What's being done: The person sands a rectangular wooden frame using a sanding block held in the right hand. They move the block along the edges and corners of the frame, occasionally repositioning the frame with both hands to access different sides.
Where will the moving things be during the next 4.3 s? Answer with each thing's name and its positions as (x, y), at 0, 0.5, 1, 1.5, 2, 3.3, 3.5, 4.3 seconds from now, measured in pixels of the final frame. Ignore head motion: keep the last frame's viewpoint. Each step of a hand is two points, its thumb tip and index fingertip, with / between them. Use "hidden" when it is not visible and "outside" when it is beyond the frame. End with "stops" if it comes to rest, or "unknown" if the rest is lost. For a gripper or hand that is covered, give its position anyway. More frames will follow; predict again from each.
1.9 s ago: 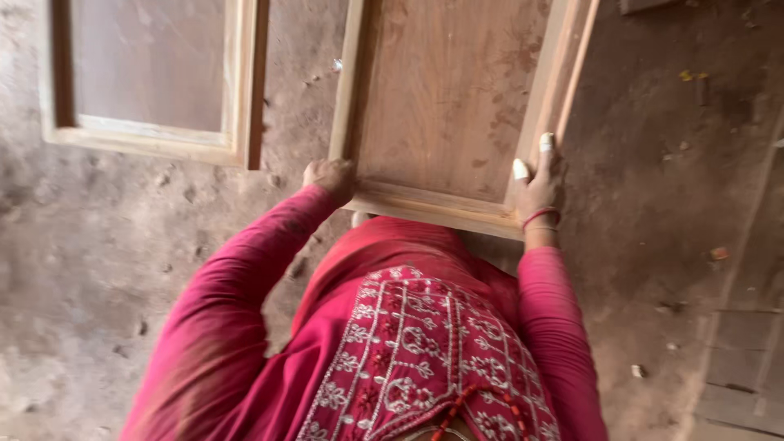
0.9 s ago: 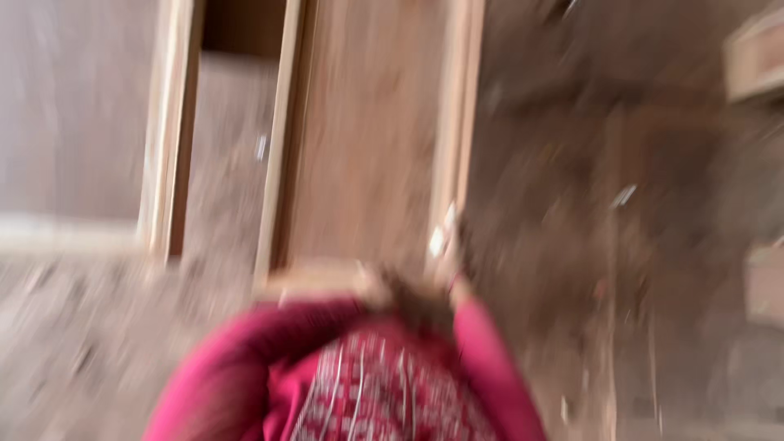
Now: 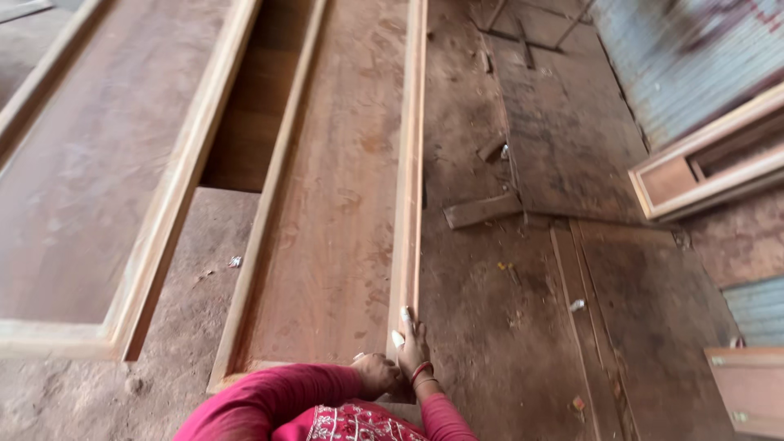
long wooden framed panel: (343, 165) (327, 159) (315, 279) (319, 291) (317, 286) (314, 285) stops
small sanding block: (387, 370) (356, 347) (386, 387) (342, 389) (388, 390) (376, 386) (340, 385) (329, 378)
left hand: (391, 391)/(394, 387) (361, 342)/(366, 340) (254, 316)/(222, 291) (262, 310)/(234, 292) (261, 310)/(234, 293) (258, 306)/(232, 289) stops
right hand: (396, 330)/(407, 307) (340, 373)/(356, 346) (383, 398)/(394, 372) (348, 396)/(350, 380) (373, 391)/(371, 381) (349, 384)/(351, 376) (349, 386)/(352, 377) (331, 380)/(320, 371)

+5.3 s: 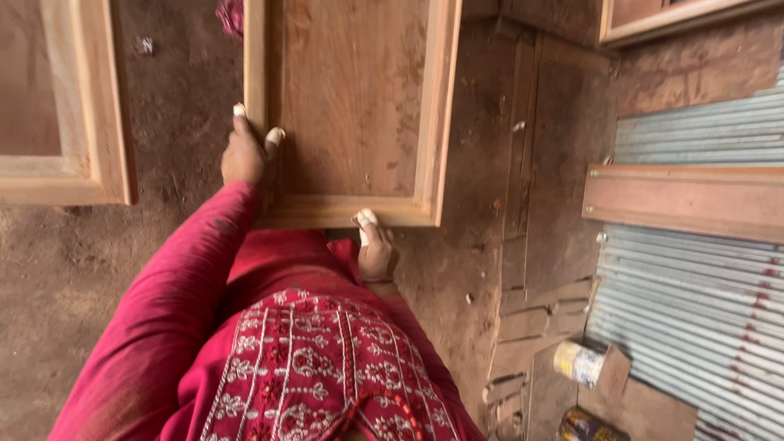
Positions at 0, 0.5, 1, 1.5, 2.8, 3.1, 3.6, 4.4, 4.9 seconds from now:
long wooden framed panel: (349, 108) (351, 116) (348, 90) (358, 43) (352, 100) (351, 97) (354, 103) (351, 105) (352, 114)
small sanding block: (363, 220) (424, 223) (435, 227) (445, 217) (448, 252) (449, 224) (448, 203) (450, 186) (450, 225)
left hand: (279, 133)/(234, 106) (278, 140)/(235, 113) (279, 135)/(237, 111) (277, 138)/(239, 122) (281, 138)/(246, 122) (277, 136)/(239, 117) (280, 90)/(236, 70) (280, 83)/(235, 62) (284, 85)/(241, 66)
right hand: (392, 219)/(388, 213) (410, 231)/(408, 223) (437, 231)/(439, 215) (444, 217)/(447, 202) (446, 254)/(448, 242) (444, 223)/(455, 224) (438, 193)/(454, 193) (442, 185)/(451, 185) (444, 222)/(454, 220)

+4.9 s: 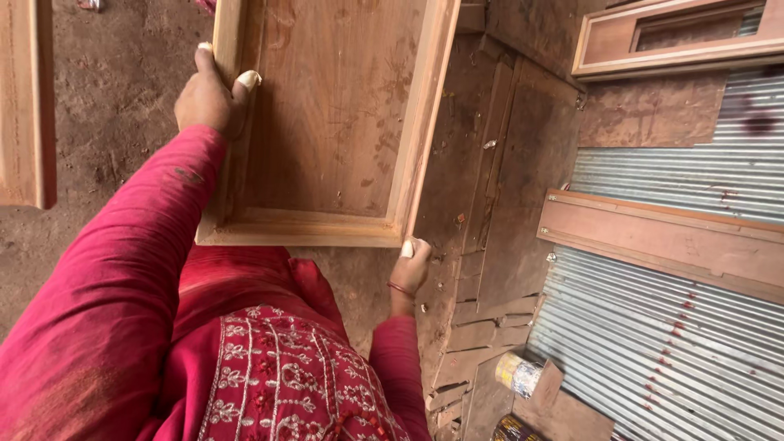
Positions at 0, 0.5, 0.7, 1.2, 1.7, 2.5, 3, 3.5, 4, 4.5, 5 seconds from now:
long wooden framed panel: (325, 120) (328, 109) (324, 115) (328, 109) (331, 79) (337, 50) (329, 43) (334, 25) (339, 49) (341, 19) (344, 6)
small sanding block: (414, 246) (429, 160) (427, 176) (426, 192) (432, 133) (460, 28) (434, 163) (449, 68) (453, 55) (443, 136) (449, 96)
left hand: (250, 78)/(200, 47) (246, 82)/(194, 53) (249, 86)/(197, 54) (252, 81)/(203, 52) (246, 90)/(199, 60) (256, 91)/(208, 64) (254, 95)/(206, 69) (257, 88)/(205, 61) (257, 93)/(207, 65) outside outside
right hand: (409, 242)/(419, 240) (420, 164)/(429, 167) (420, 181)/(423, 179) (419, 209)/(434, 201) (423, 137)/(442, 128) (449, 34)/(460, 35) (427, 158)/(443, 149) (438, 71)/(451, 59) (443, 72)/(448, 70) (436, 131)/(446, 127) (440, 100)/(449, 93)

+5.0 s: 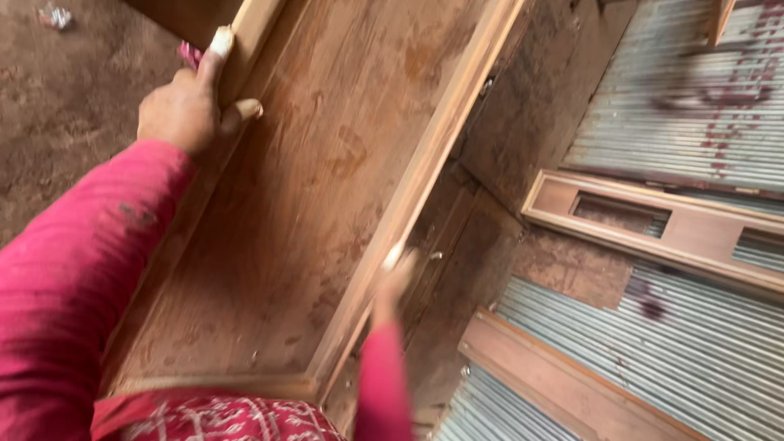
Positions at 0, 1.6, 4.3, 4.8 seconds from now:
long wooden framed panel: (312, 184) (293, 222) hidden hidden
small sanding block: (401, 257) (344, 372) (338, 402) (353, 356)
left hand: (257, 117)/(222, 39) (250, 99)/(217, 64) unknown
right hand: (391, 258)/(402, 253) (339, 362)/(346, 369) (323, 406)/(331, 414) (345, 359)/(351, 361)

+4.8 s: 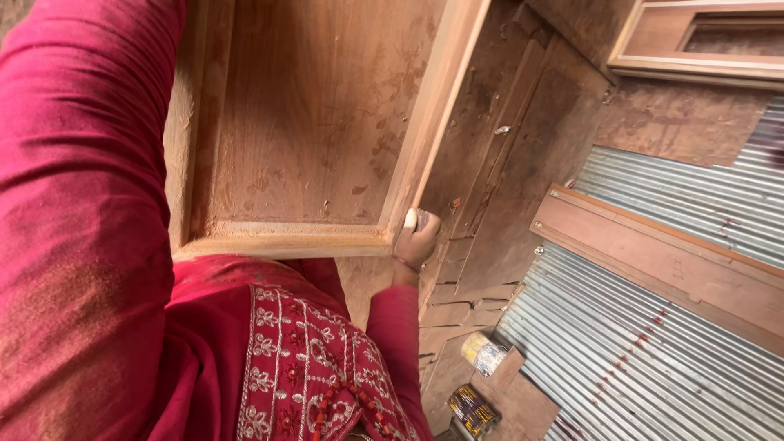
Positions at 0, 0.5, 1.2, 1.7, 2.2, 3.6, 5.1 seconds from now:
long wooden framed panel: hidden (332, 53) outside outside outside outside (324, 57)
small sanding block: (419, 219) (459, 104) outside outside (491, 14) outside (394, 235)
right hand: (411, 222)/(418, 225) (450, 98)/(459, 100) outside outside (482, 7)/(495, 10) outside (387, 226)/(395, 231)

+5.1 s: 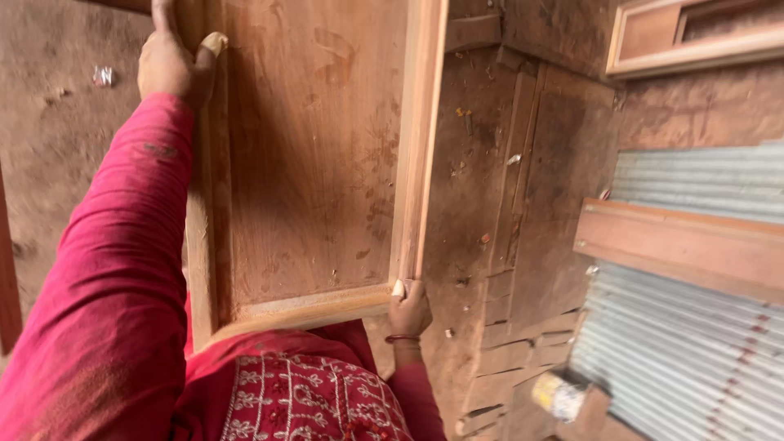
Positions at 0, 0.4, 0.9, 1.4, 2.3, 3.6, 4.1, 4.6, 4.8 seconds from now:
long wooden framed panel: (316, 153) (319, 138) (314, 99) (313, 58) (312, 20) (319, 115) (315, 162) (318, 188) (321, 197)
small sanding block: (408, 288) (423, 150) (424, 189) (437, 25) outside (417, 271) (418, 292) (421, 282) (418, 269)
left hand: (219, 44)/outside (226, 45)/outside (233, 54)/outside (229, 56)/outside (231, 46)/outside (263, 130)/(236, 69) (296, 348)/(325, 300) stops
right hand: (399, 281)/(408, 284) (414, 150)/(428, 152) (414, 184)/(435, 165) (427, 3)/outside outside (410, 278)/(431, 265) (409, 292)/(416, 288) (411, 276)/(420, 276) (409, 272)/(415, 266)

